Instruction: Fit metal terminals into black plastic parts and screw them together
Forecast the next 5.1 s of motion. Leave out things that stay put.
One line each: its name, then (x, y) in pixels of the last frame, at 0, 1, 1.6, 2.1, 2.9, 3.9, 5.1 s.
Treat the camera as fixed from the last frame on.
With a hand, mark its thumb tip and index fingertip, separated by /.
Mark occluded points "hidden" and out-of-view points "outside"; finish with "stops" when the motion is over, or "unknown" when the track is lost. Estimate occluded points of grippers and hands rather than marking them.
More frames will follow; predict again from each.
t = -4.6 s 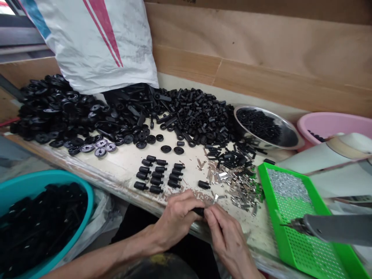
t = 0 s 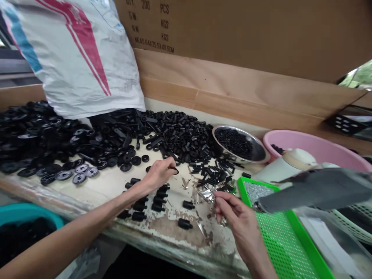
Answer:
black cylindrical plastic housing: (185, 224) hidden hidden hidden hidden (189, 226) (199, 229)
round black plastic cap: (174, 170) (201, 213) (200, 216) (201, 219) (209, 234) (215, 258) (217, 230)
small metal terminal: (214, 196) (207, 206) (207, 220) (206, 223) (212, 235) (222, 260) hidden
left hand: (175, 170)/(175, 170) (205, 215)/(208, 204) (205, 223)/(206, 211) (206, 225)/(207, 217) (210, 228)/(213, 230) (185, 230)/(193, 231) (206, 242)/(201, 228)
right hand: (219, 199)/(215, 194) (214, 216)/(211, 207) (217, 229)/(211, 222) (215, 233)/(207, 225) (216, 241)/(212, 240) (227, 268)/(221, 263) (224, 231)/(224, 227)

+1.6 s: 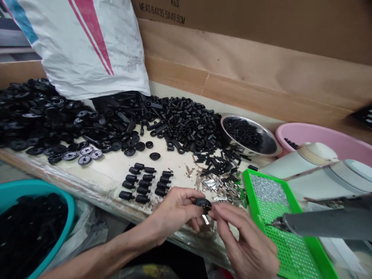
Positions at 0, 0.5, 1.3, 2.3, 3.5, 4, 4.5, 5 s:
black cylindrical plastic housing: hidden hidden hidden (190, 212) (202, 215) (203, 218) (198, 232) (199, 235)
round black plastic cap: (203, 204) (204, 207) (211, 221) (216, 243) (220, 218) (212, 211) (205, 222) (209, 225)
small metal terminal: (211, 208) (208, 211) (213, 222) (223, 245) hidden hidden hidden (212, 220)
left hand: (208, 211)/(209, 199) (209, 212)/(210, 205) (213, 216)/(216, 217) (187, 215)/(194, 216) (209, 229)/(204, 215) (208, 231)/(204, 214) (201, 224)/(207, 227) (204, 227)/(205, 231)
right hand: (220, 217)/(215, 210) (217, 221)/(210, 213) (218, 228)/(214, 226) (227, 252)/(221, 248) (228, 219)/(227, 215) (220, 213)/(218, 210) (212, 218)/(210, 216) (213, 221)/(211, 217)

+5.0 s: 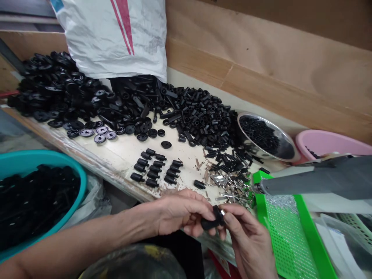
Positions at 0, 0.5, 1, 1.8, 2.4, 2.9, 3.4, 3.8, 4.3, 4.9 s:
black cylindrical plastic housing: (208, 223) (205, 225) (204, 229) (206, 227) (203, 225) (206, 228) (208, 232) (211, 232) (215, 227) (215, 232)
round black plastic cap: (219, 215) (215, 218) (216, 221) (218, 222) (214, 218) (216, 222) (219, 228) (221, 231) (222, 227) (224, 230)
small metal terminal: (223, 212) (219, 215) (220, 219) (222, 221) (219, 217) (221, 220) (225, 227) (228, 231) (228, 227) (231, 231)
left hand: (215, 216)/(216, 220) (211, 218)/(215, 227) (212, 223)/(214, 227) (215, 220)/(214, 229) (214, 223)/(210, 227) (211, 222)/(212, 221) (215, 228)/(214, 225) (220, 230)/(215, 219) (220, 228)/(215, 219) (223, 230)/(218, 222)
right hand: (223, 213)/(221, 209) (219, 216)/(216, 213) (221, 220)/(217, 215) (222, 229)/(218, 208) (216, 227)/(214, 211) (217, 231)/(217, 214) (219, 236)/(216, 215) (221, 240)/(218, 219) (222, 235)/(218, 215) (227, 242)/(223, 219)

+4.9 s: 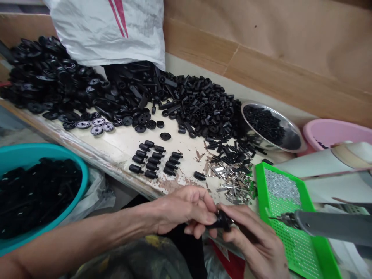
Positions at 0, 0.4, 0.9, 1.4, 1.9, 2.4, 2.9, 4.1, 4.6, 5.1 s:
black cylindrical plastic housing: (214, 222) (216, 222) (216, 215) (215, 216) (219, 221) (220, 215) (218, 217) (217, 220) (219, 219) (217, 223)
left hand: (223, 221)/(218, 213) (223, 220)/(218, 212) (222, 224)/(217, 211) (221, 224)/(219, 215) (223, 225)/(219, 216) (225, 220)/(221, 211) (222, 219)/(223, 217) (221, 221)/(219, 218) (223, 225)/(224, 224) (223, 219)/(222, 214)
right hand: (226, 232)/(223, 211) (225, 229)/(223, 207) (224, 226)/(221, 207) (223, 228)/(222, 207) (227, 232)/(227, 211) (226, 223)/(229, 204) (224, 227)/(226, 209) (225, 232)/(226, 209) (227, 230)/(228, 212) (231, 233)/(231, 214)

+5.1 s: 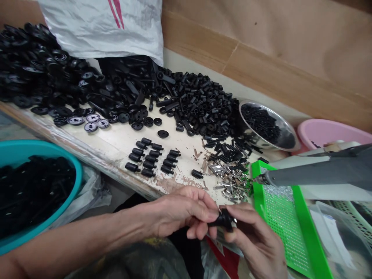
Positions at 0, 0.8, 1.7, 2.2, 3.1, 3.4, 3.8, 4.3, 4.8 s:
black cylindrical plastic housing: (215, 221) (212, 214) (219, 218) (224, 223) (205, 254) (200, 259) (198, 246) (199, 231) (192, 242)
round black plastic cap: (227, 220) (223, 217) (230, 222) (231, 225) (219, 237) (217, 245) (212, 237) (209, 233) (206, 245)
small metal terminal: (235, 221) (230, 219) (238, 225) hidden hidden (224, 246) (219, 239) (216, 233) (219, 234)
left hand: (221, 217)/(220, 212) (218, 222)/(217, 212) (221, 220)/(225, 221) (229, 226)/(226, 229) (215, 250)/(218, 254) (212, 257)/(211, 255) (209, 243)/(209, 252) (201, 237)/(203, 222) (198, 234)/(201, 236)
right hand: (228, 230)/(228, 212) (222, 227)/(224, 210) (227, 230)/(231, 214) (228, 235)/(232, 217) (223, 244)/(222, 233) (220, 255)/(215, 235) (216, 243)/(212, 224) (210, 241)/(208, 222) (212, 255)/(204, 236)

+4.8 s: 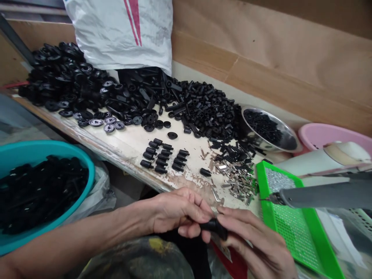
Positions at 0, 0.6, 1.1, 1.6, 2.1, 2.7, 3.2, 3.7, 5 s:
black cylindrical plastic housing: (208, 225) (216, 219) (215, 217) (213, 213) (215, 225) (216, 219) (208, 209) (204, 212) (206, 209)
round black plastic cap: (220, 229) (228, 218) (227, 219) (224, 217) (226, 228) (230, 221) (220, 204) (216, 206) (214, 211)
left hand: (213, 217)/(215, 220) (223, 211)/(221, 218) (223, 208)/(218, 213) (219, 217)/(219, 212) (220, 219)/(218, 234) (222, 205)/(223, 234) (217, 202)/(214, 214) (213, 207)/(211, 212) (210, 210)/(207, 202)
right hand: (226, 238)/(219, 219) (229, 228)/(227, 206) (229, 230)/(226, 211) (226, 227)/(224, 210) (227, 239)/(225, 219) (230, 229)/(229, 209) (224, 214)/(221, 196) (219, 214)/(216, 196) (214, 218)/(210, 202)

